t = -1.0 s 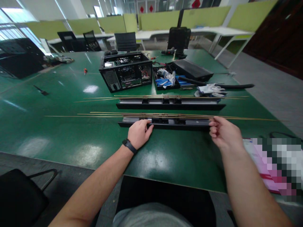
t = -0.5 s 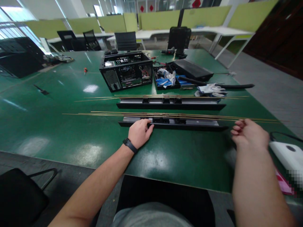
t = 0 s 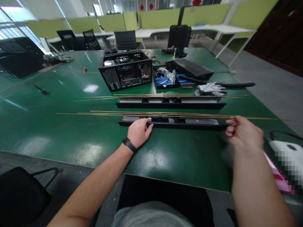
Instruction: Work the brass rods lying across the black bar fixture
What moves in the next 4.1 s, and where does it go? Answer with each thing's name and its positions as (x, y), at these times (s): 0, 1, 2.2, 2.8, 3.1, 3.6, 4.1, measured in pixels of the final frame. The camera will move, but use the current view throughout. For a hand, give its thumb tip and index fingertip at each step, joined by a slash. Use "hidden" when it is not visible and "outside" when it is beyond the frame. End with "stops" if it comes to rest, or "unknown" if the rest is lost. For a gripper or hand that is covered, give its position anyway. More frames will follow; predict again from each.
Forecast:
thin brass rod: (167, 116) hidden hidden (160, 117) (154, 116) (141, 116) (139, 116)

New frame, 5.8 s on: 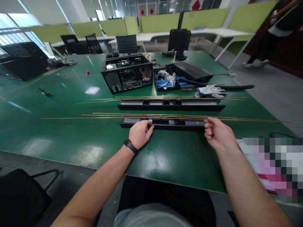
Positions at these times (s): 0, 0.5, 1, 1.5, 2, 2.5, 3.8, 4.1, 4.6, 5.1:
thin brass rod: (146, 119) (152, 118) (152, 119) (151, 119) (152, 119) (153, 118) (149, 120) (145, 134) (136, 142) (133, 143)
long black bar fixture: (172, 124) (172, 124) (172, 124) (172, 124) (172, 124) (172, 124) (169, 129) (168, 144) (165, 157) (164, 161)
left hand: (152, 126)/(151, 125) (152, 126)/(151, 125) (152, 126)/(150, 125) (152, 126)/(151, 125) (152, 126)/(151, 125) (152, 126)/(151, 125) (153, 129)/(150, 129) (150, 145)/(147, 143) (146, 156)/(144, 152) (146, 157)/(144, 152)
right hand: (207, 118)/(207, 119) (212, 116)/(213, 120) (212, 115)/(211, 120) (212, 115)/(212, 120) (212, 116)/(211, 120) (212, 116)/(212, 120) (215, 121)/(213, 124) (223, 136)/(219, 141) (225, 146)/(220, 151) (227, 149)/(222, 154)

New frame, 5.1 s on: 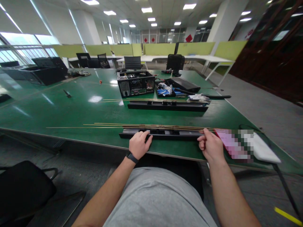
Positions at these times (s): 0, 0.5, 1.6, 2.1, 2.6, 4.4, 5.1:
thin brass rod: (141, 128) (143, 128) (172, 132) (160, 130) (155, 130) (140, 128) (156, 129)
right hand: (204, 126)/(202, 133) (203, 128)/(202, 133) (233, 136)/(235, 137) (223, 135)/(220, 134) (223, 133)/(222, 135) (195, 130)/(195, 136) (213, 131)/(214, 133)

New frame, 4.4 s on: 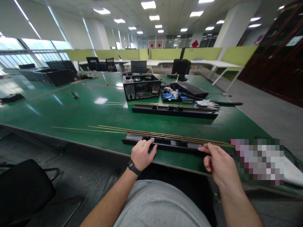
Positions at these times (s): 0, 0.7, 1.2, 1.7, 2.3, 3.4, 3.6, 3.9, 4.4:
thin brass rod: (144, 135) (161, 136) (191, 142) (163, 138) (141, 135) (165, 138) (169, 138) (152, 137) (145, 136)
right hand: (206, 141)/(205, 147) (227, 143)/(227, 145) (279, 157)/(288, 159) (232, 146)/(234, 147) (201, 143)/(197, 142) unknown

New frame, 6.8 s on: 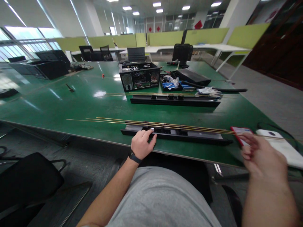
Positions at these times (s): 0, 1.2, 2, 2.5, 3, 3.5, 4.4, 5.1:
thin brass rod: hidden (135, 124) (181, 129) (170, 128) (156, 127) (139, 125) (135, 125) (135, 125)

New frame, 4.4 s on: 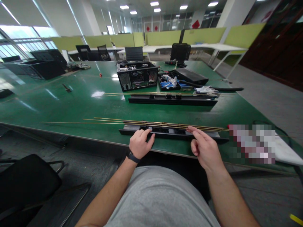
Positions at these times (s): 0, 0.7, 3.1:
thin brass rod: (133, 125) (132, 125) (145, 125)
right hand: (192, 131)/(189, 128) (194, 130)/(190, 128) (216, 130)/(215, 131)

